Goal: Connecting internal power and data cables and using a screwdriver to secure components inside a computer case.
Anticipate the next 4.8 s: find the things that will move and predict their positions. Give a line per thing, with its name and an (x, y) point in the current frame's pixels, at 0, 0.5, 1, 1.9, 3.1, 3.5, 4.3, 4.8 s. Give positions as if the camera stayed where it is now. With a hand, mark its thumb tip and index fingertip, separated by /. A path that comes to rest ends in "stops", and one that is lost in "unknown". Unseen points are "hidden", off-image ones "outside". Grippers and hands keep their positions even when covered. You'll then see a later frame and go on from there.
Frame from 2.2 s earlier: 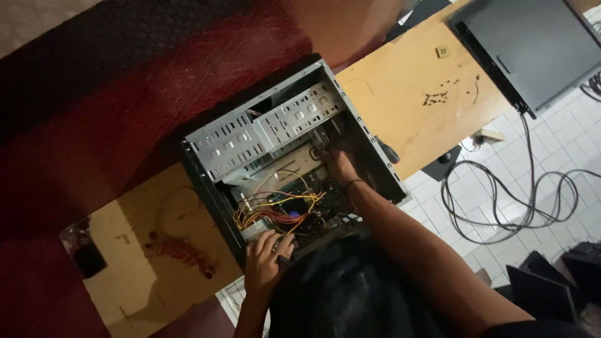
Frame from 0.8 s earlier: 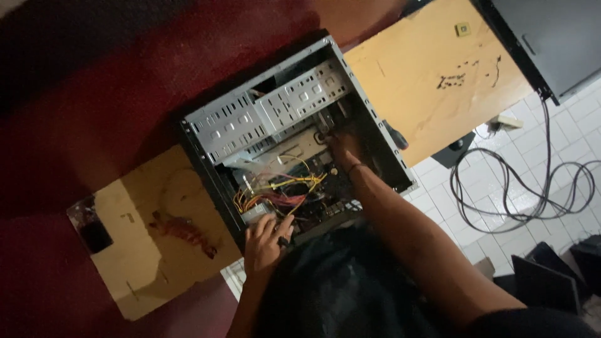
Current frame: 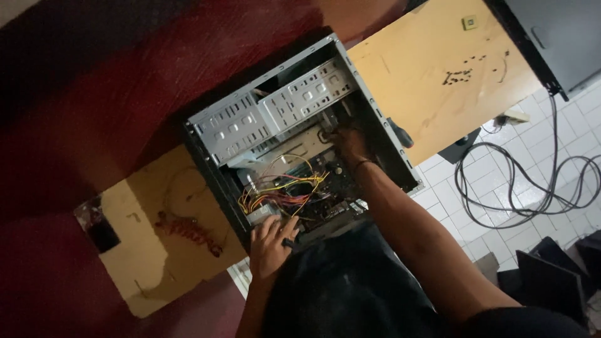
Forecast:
bundle of multicolored power cables: (283, 192) (283, 191) (286, 182) (291, 178) (292, 189) (290, 190) (285, 191) (281, 192)
left hand: (298, 231)/(298, 217) (297, 231)/(296, 216) (319, 190)/(316, 194) (341, 171)/(341, 178) (244, 193)/(213, 190) (244, 193)/(212, 190) stops
right hand: (333, 134)/(331, 136) (334, 136)/(332, 133) (344, 183)/(339, 165) (354, 172)/(350, 167) (353, 130)/(342, 134) (348, 130)/(348, 133) (348, 136)/(345, 134) (345, 136)/(343, 137)

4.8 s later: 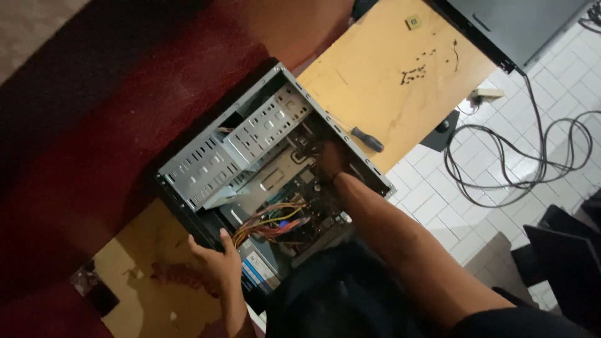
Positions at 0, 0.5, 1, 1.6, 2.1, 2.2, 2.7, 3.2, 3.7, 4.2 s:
red coiled SATA cable: (186, 275) (186, 275) (186, 275) (186, 275) (186, 275) (186, 275) (184, 282) (174, 279) (79, 335) (321, 227)
left hand: (221, 233)/(189, 238) (223, 233)/(190, 237) (220, 233)/(189, 239) (222, 234)/(191, 237) (205, 285)/(200, 292) (223, 284)/(217, 284) (212, 287)/(212, 284) (189, 284)/(189, 286) outside/(106, 335) (272, 267)/(288, 263)
right hand: (322, 154)/(320, 154) (312, 157)/(310, 154) (321, 147)/(323, 148) (318, 164)/(320, 162) (354, 172)/(365, 150) (361, 162)/(367, 156) (357, 159)/(368, 151) (353, 164)/(365, 149) (361, 163)/(364, 156) (352, 189)/(348, 174)

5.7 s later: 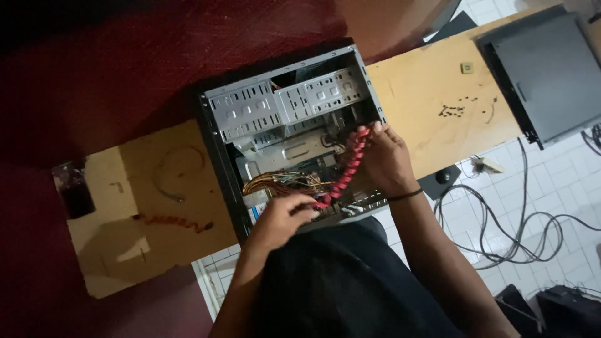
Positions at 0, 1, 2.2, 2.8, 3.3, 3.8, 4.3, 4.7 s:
red coiled SATA cable: (348, 171) (329, 192) (325, 189) (324, 187) (339, 163) (331, 161) (339, 151) (340, 154)
left hand: (315, 213)/(317, 204) (322, 200)/(325, 193) (321, 191)/(322, 185) (317, 194)/(321, 185) (318, 193)/(319, 193) (315, 182)/(317, 177) (335, 168)/(336, 168) (262, 157)/(261, 151)
right hand: (371, 123)/(369, 128) (331, 159)/(332, 161) (319, 159)/(324, 162) (319, 161)/(322, 164) (389, 167)/(384, 160) unknown

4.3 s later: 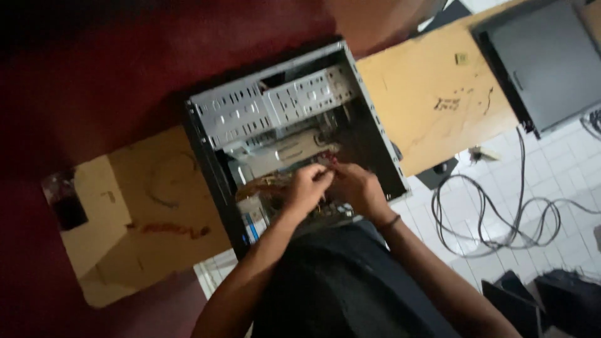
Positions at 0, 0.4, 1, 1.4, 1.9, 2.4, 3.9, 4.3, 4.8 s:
left hand: (329, 177)/(330, 176) (253, 171)/(253, 165) (226, 184)/(201, 185) (227, 184)/(202, 185) (229, 184)/(203, 184) stops
right hand: (333, 181)/(328, 171) (352, 155)/(352, 146) (336, 144)/(332, 150) (335, 145)/(331, 150) (336, 143)/(332, 147) stops

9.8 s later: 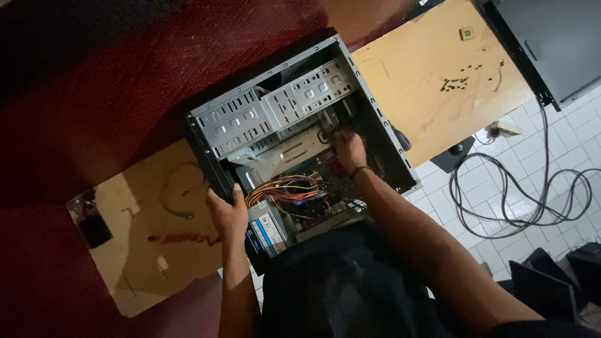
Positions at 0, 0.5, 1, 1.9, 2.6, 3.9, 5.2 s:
orange-red coiled SATA cable: (184, 238) (184, 238) (184, 238) (184, 238) (184, 238) (184, 238) (178, 257)
left hand: (234, 184)/(213, 188) (235, 185)/(213, 189) (235, 185)/(212, 189) (235, 184)/(215, 187) (235, 185)/(212, 189) (235, 186)/(213, 189) (179, 254)/(181, 253)
right hand: (336, 136)/(333, 143) (333, 136)/(328, 145) (333, 139)/(327, 145) (338, 137)/(341, 134) (331, 141)/(335, 145) (335, 134)/(337, 138) (382, 140)/(388, 151)

